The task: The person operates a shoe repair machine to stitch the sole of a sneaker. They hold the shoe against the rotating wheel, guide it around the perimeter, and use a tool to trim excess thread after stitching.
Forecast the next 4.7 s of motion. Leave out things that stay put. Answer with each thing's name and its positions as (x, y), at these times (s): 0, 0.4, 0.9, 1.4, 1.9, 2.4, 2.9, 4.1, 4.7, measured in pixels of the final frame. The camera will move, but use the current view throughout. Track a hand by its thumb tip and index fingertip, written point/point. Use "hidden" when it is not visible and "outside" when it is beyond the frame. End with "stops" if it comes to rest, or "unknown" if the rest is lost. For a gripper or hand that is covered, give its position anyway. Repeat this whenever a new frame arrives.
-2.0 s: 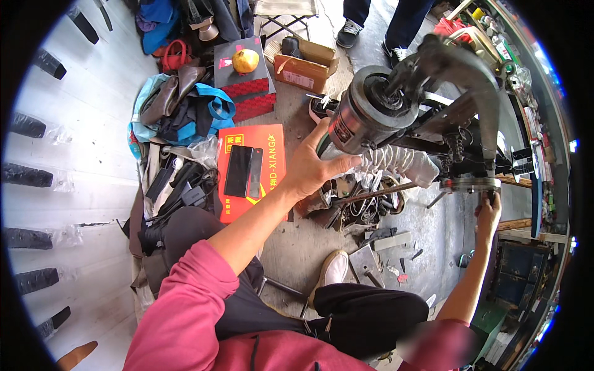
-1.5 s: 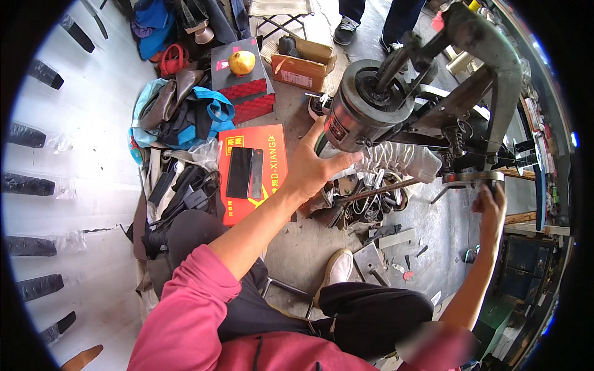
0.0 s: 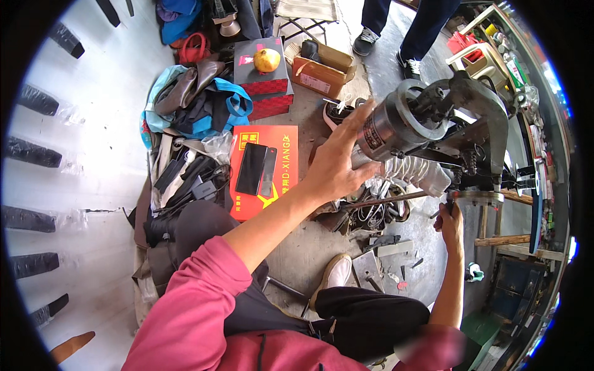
left hand: (381, 172)/(364, 104) (377, 169)/(363, 124) (383, 171)/(366, 123) (385, 167)/(368, 126) (383, 165)/(366, 127) (388, 166)/(368, 119) (389, 168)/(369, 118) (387, 162)/(370, 126) (387, 168)/(374, 127)
right hand: (442, 205)/(441, 208) (450, 204)/(448, 210) (476, 206)/(475, 208) (492, 204)/(491, 209) (458, 205)/(456, 210) (460, 206)/(458, 209) (491, 205)/(489, 209) (492, 203)/(489, 209) (470, 204)/(468, 212)

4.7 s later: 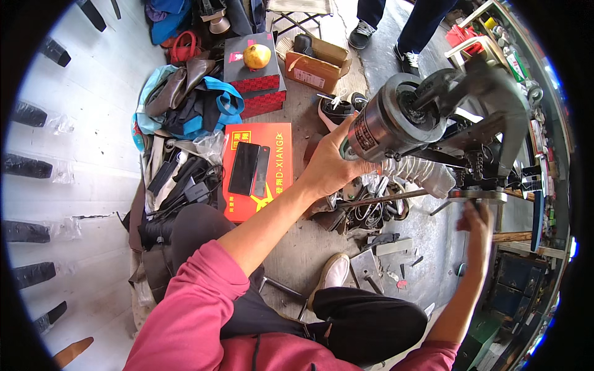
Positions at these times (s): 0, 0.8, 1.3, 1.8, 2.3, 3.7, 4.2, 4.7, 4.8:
white sneaker with green sole: (399, 167) (404, 168) (402, 168) (398, 162) (396, 159) (381, 138) (389, 120) (394, 130) (395, 131)
left hand: (383, 168)/(368, 124) (390, 166)/(374, 118) (387, 166)/(376, 129) (364, 167)/(357, 160) (362, 164)/(354, 153) (367, 184)/(360, 122) (363, 197)/(359, 122) (362, 204)/(365, 129) (364, 201)/(371, 130)
right hand: (471, 204)/(469, 212) (495, 203)/(492, 208) (471, 205)/(467, 211) (461, 202)/(461, 203) (439, 201)/(437, 203) (452, 224)/(451, 227) (441, 244)/(441, 246) (438, 256)/(438, 256) (438, 255)/(439, 254)

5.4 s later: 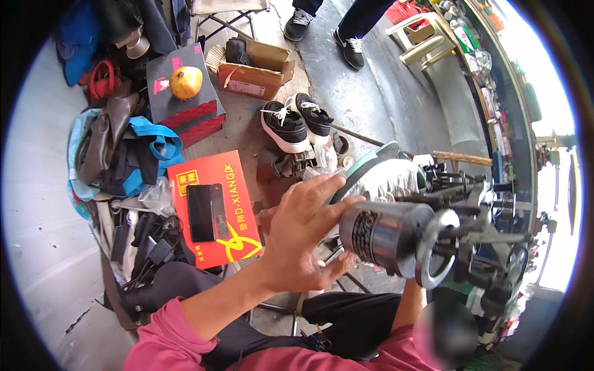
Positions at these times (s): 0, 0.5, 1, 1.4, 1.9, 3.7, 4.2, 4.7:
white sneaker with green sole: (382, 180) (387, 219) (380, 209) (377, 202) (375, 206) (373, 204) (373, 205) (371, 215)
metal crank wheel with handle: hidden (437, 193) (442, 187) (445, 188) (444, 187) (441, 183) (443, 192) (444, 182)
left hand: (347, 250)/(362, 196) (318, 218)/(319, 204) (322, 228)/(317, 176) (348, 219)/(340, 193) (357, 229)/(340, 174) (350, 227)/(325, 163) (349, 226)/(323, 165) (313, 206)/(323, 171)
right hand: (413, 225)/(414, 222) (406, 204)/(408, 194) (408, 199)/(407, 193) (411, 195)/(409, 199) (410, 198)/(407, 198) (460, 192)/(458, 185) (441, 198)/(438, 196) (415, 197)/(416, 192)

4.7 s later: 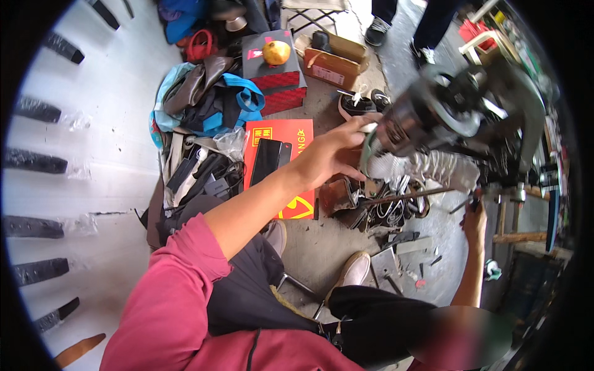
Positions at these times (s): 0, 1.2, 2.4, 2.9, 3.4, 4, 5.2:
white sneaker with green sole: (418, 166) (402, 158) (400, 158) (401, 159) (401, 158) (404, 159) (392, 159)
metal crank wheel with handle: (500, 193) (516, 211) (509, 206) (503, 200) (502, 197) (512, 196) (513, 199)
left hand: (363, 136)/(379, 122) (401, 126)/(415, 119) (398, 126)/(414, 118) (400, 127)/(414, 118) (399, 127)/(413, 116) (401, 127)/(414, 115) (392, 124)/(410, 113)
right hand: (471, 204)/(473, 200) (516, 209)/(515, 217) (521, 208)/(521, 212) (495, 209)/(493, 217) (480, 207)/(480, 215) (491, 207)/(491, 213) (504, 207)/(503, 210)

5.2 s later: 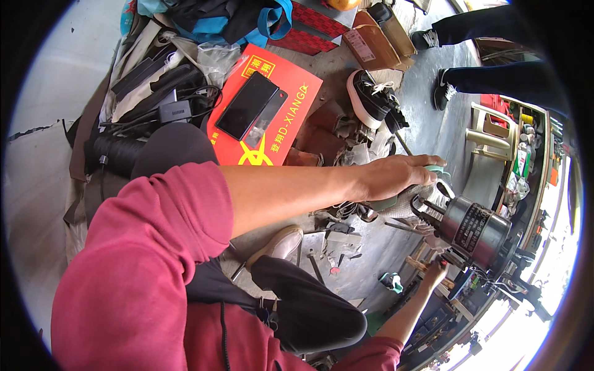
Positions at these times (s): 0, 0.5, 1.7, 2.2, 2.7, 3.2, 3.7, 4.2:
left hand: (437, 179)/(446, 169) (430, 179)/(441, 168) (429, 178)/(438, 168) (427, 179)/(436, 167) (425, 179)/(434, 166) (421, 179)/(431, 166) stops
right hand: (439, 254)/(437, 256) (452, 268)/(451, 268) (453, 268)/(449, 270) (438, 257)/(432, 259) (420, 245)/(417, 248) (430, 250)/(427, 252) (448, 261)/(445, 265) (453, 268)/(448, 269)

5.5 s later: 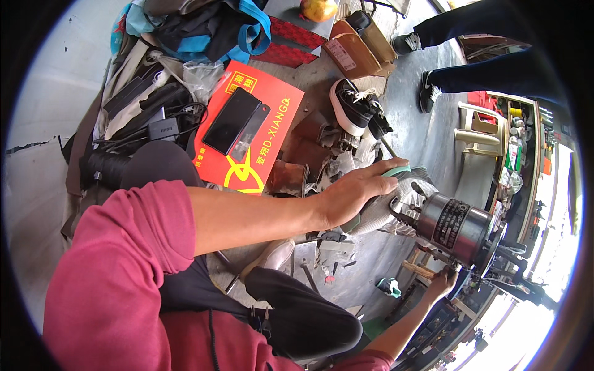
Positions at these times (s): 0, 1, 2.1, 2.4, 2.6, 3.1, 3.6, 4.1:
right hand: (448, 265)/(445, 267) (421, 253)/(415, 257) (412, 246)/(408, 251) (448, 266)/(446, 267) (422, 253)/(421, 254) (441, 262)/(440, 261) (447, 266)/(442, 268) (432, 260)/(428, 261)

